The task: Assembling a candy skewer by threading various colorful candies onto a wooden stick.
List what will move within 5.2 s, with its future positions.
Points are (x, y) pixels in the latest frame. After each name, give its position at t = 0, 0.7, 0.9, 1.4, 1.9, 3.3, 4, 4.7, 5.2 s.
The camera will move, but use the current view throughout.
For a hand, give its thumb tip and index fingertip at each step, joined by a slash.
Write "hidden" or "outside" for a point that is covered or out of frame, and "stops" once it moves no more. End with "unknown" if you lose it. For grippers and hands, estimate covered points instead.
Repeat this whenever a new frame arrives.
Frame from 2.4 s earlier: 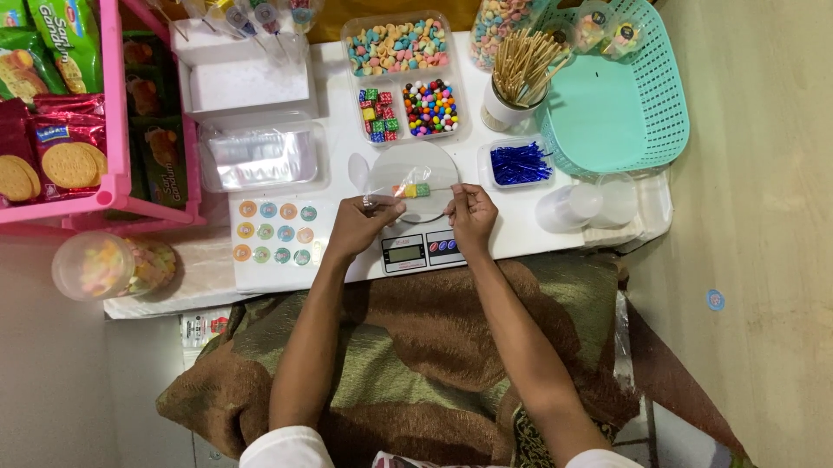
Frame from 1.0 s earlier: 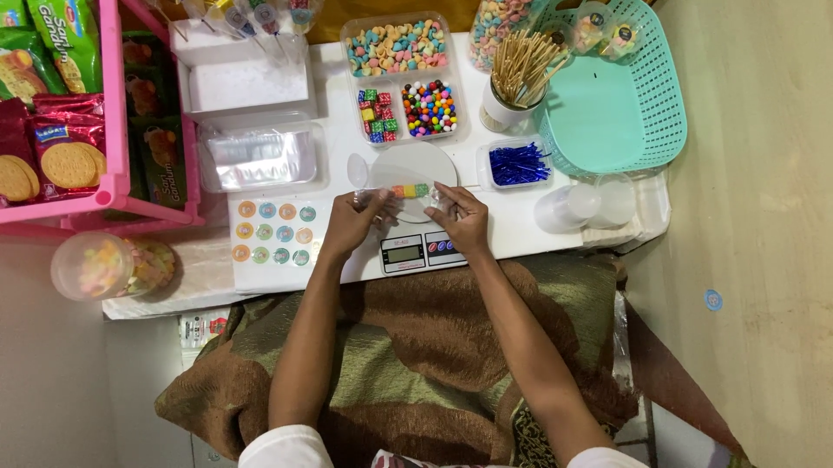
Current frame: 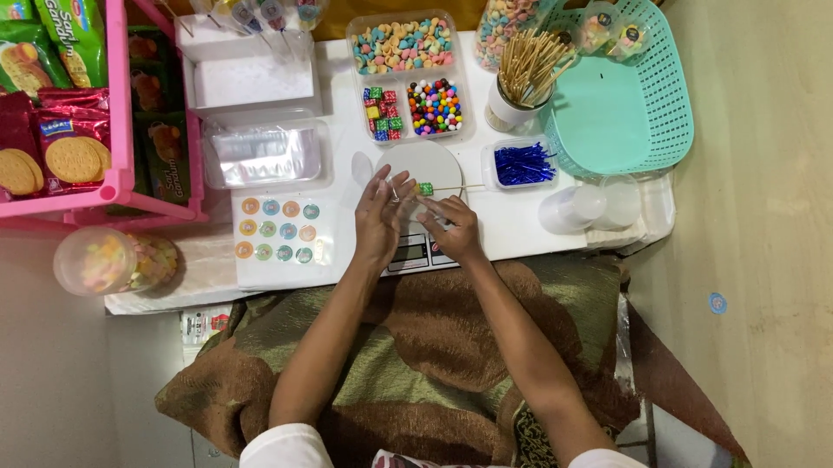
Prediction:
wooden skewer with colorful cube candies: (422, 189) (422, 189) (422, 189) (422, 189) (415, 188) (420, 206) (421, 206) (414, 200) (413, 205)
small clear plastic bag: (402, 204) (386, 206) (377, 198) (381, 203) (382, 203) (358, 192) (382, 189) (392, 193) (403, 200)
left hand: (381, 182)/(387, 167) (359, 178)/(365, 166) (373, 181)/(375, 168) (336, 176)/(334, 163) (342, 176)/(343, 164) (332, 175)/(330, 162) (400, 192)/(391, 178) (404, 192)/(397, 184) (406, 197)/(403, 188)
right hand: (417, 214)/(418, 200) (411, 220)/(413, 219) (407, 218)/(404, 214) (413, 218)/(412, 211) (406, 200)/(405, 174) (407, 213)/(409, 197) (408, 212)/(412, 194) (429, 207)/(427, 197) (425, 209)/(433, 199)

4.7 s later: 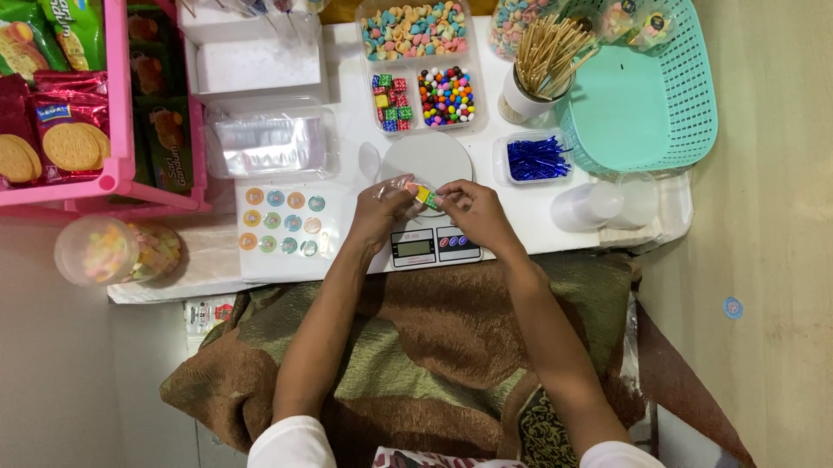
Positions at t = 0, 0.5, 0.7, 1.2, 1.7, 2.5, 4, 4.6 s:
small clear plastic bag: (404, 189) (414, 196) (414, 198) (417, 202) (426, 201) (428, 198) (435, 199) (435, 200)
left hand: (416, 187)/(409, 179) (418, 193)/(415, 183) (423, 198)/(421, 188) (428, 199)/(426, 207) (412, 177)/(425, 179) (416, 183)/(421, 180) (402, 172)/(415, 164) (424, 183)/(430, 187)
right hand: (441, 204)/(439, 194) (436, 206)/(445, 196) (436, 206)/(444, 196) (433, 209)/(436, 191) (434, 207)/(438, 191) (440, 209)/(441, 188) (437, 207)/(442, 199) (436, 206)/(440, 212)

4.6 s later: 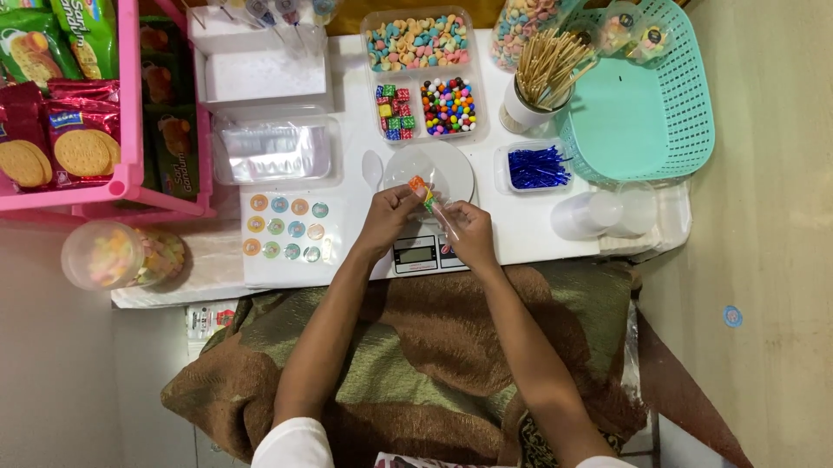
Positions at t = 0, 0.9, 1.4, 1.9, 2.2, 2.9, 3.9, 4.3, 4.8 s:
wooden skewer with colorful cube candies: (427, 196) (426, 193) (425, 192) (421, 193) (410, 187) (413, 194) (424, 178) stops
small clear plastic bag: (435, 204) (434, 198) (434, 198) (430, 199) (419, 189) (421, 195) (428, 181) stops
right hand: (436, 210)/(440, 217) (437, 210)/(445, 218) (436, 211)/(445, 223) (436, 211)/(445, 221) (459, 226)/(456, 224) (441, 229)/(440, 224) (429, 198)/(428, 200) (429, 201)/(429, 204) (427, 179)/(428, 179)

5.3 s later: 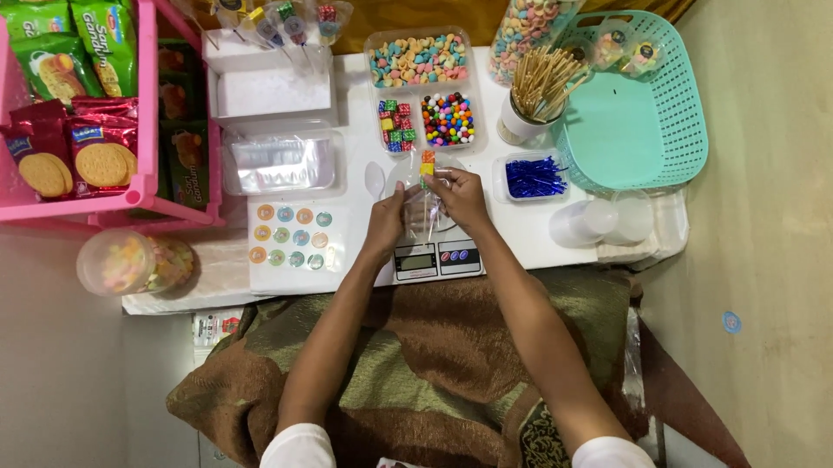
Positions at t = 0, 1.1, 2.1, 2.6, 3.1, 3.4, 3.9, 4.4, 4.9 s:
small clear plastic bag: (424, 196) (426, 190) (438, 187) (437, 186) (433, 185) (432, 183) (427, 181) (425, 183) (424, 188)
left hand: (402, 183)/(417, 188) (420, 200)/(434, 212) (426, 199)/(435, 216) (432, 203)/(444, 217) (423, 205)/(427, 218) (420, 208)/(435, 213) (417, 191)/(424, 214) (418, 195)/(426, 214) (426, 195)/(442, 210)
right hand: (426, 176)/(428, 177) (419, 186)/(424, 183) (430, 180)/(435, 191) (431, 179)/(436, 192) (428, 187)/(436, 196) (424, 207)/(421, 197) (436, 197)/(431, 191) (430, 185)/(424, 186) (427, 190)/(428, 203)

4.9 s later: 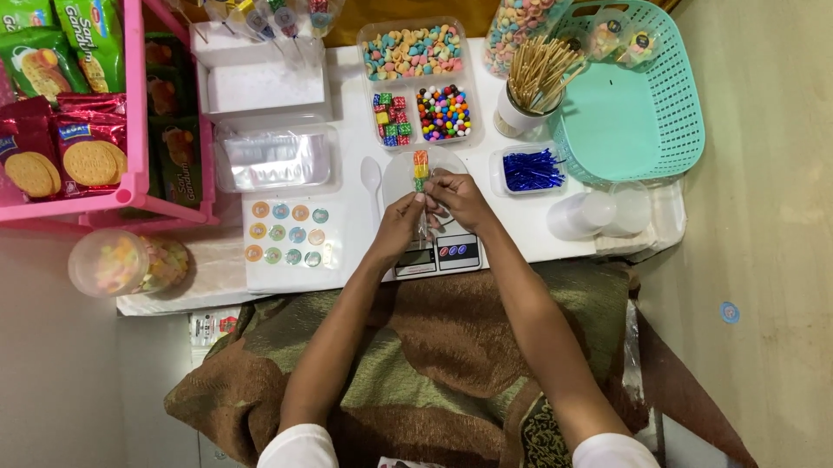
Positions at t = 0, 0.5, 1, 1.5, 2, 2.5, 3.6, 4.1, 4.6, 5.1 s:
wooden skewer with colorful cube candies: (420, 175) (420, 178) (417, 175) (417, 174) (417, 174) (419, 175) (415, 174) (453, 202) (455, 211) (440, 191)
small clear plastic bag: (423, 183) (422, 184) (423, 184) (422, 184) (423, 183) (424, 184) (420, 179) (457, 202) (458, 211) (442, 189)
blue metallic twist tie: hidden hidden hidden hidden (560, 157) (568, 146) (411, 190) (435, 210) (435, 217) (411, 205)
left hand: (424, 190)/(441, 206) (428, 198)/(440, 212) (423, 194)/(433, 204) (421, 192)/(432, 203) (420, 193)/(432, 202) (422, 194)/(433, 202) (414, 192)/(428, 214) (444, 215)/(437, 239) (446, 224)/(437, 248) (424, 206)/(423, 225)
right hand: (425, 185)/(427, 198) (429, 193)/(421, 202) (542, 176)/(535, 179) (528, 174)/(525, 172) (544, 152)/(543, 144) (575, 126)/(574, 122) (438, 190)/(439, 190) (457, 208)/(452, 205) (445, 208)/(446, 205) (421, 195)/(423, 191)

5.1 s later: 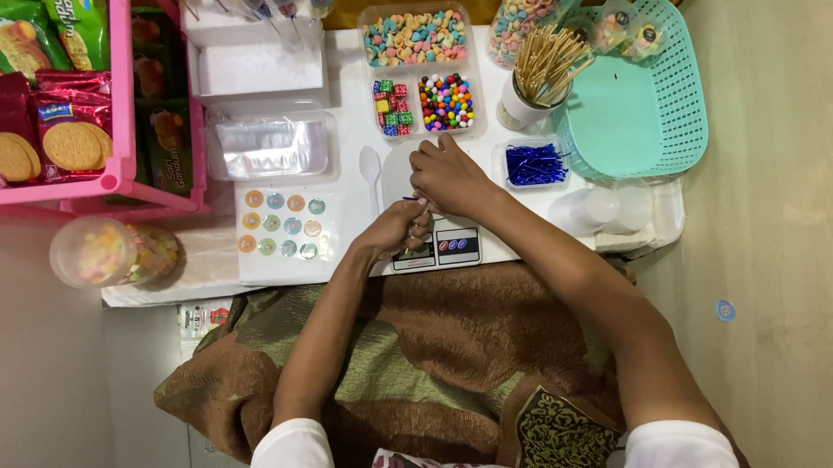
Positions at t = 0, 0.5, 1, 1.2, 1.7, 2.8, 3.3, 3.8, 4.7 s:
wooden skewer with colorful cube candies: (441, 184) (428, 166) (425, 175) (424, 174) (429, 176) (430, 174) (426, 171) (430, 177) (420, 176)
small clear plastic bag: (444, 182) (430, 162) (428, 173) (426, 174) (432, 176) (434, 176) (431, 174) (432, 178) (424, 186)
blue metallic twist tie: (411, 198) (411, 194) (413, 190) (412, 187) (419, 188) (433, 195) (432, 192) (432, 196) hidden
left hand: (424, 200)/(423, 218) (418, 193)/(421, 207) (413, 191)/(419, 210) (414, 188)/(422, 210) (418, 186)/(429, 218) (424, 193)/(438, 210) (423, 190)/(434, 209) (424, 195)/(431, 216) (422, 200)/(415, 186)
right hand: (421, 188)/(424, 184) (424, 184)/(426, 183) (428, 193)/(432, 191) (428, 195)/(432, 193) (430, 198)/(435, 193) (441, 197)/(438, 194) (440, 196)/(436, 191) (432, 201)/(436, 195) (427, 194)/(429, 194)

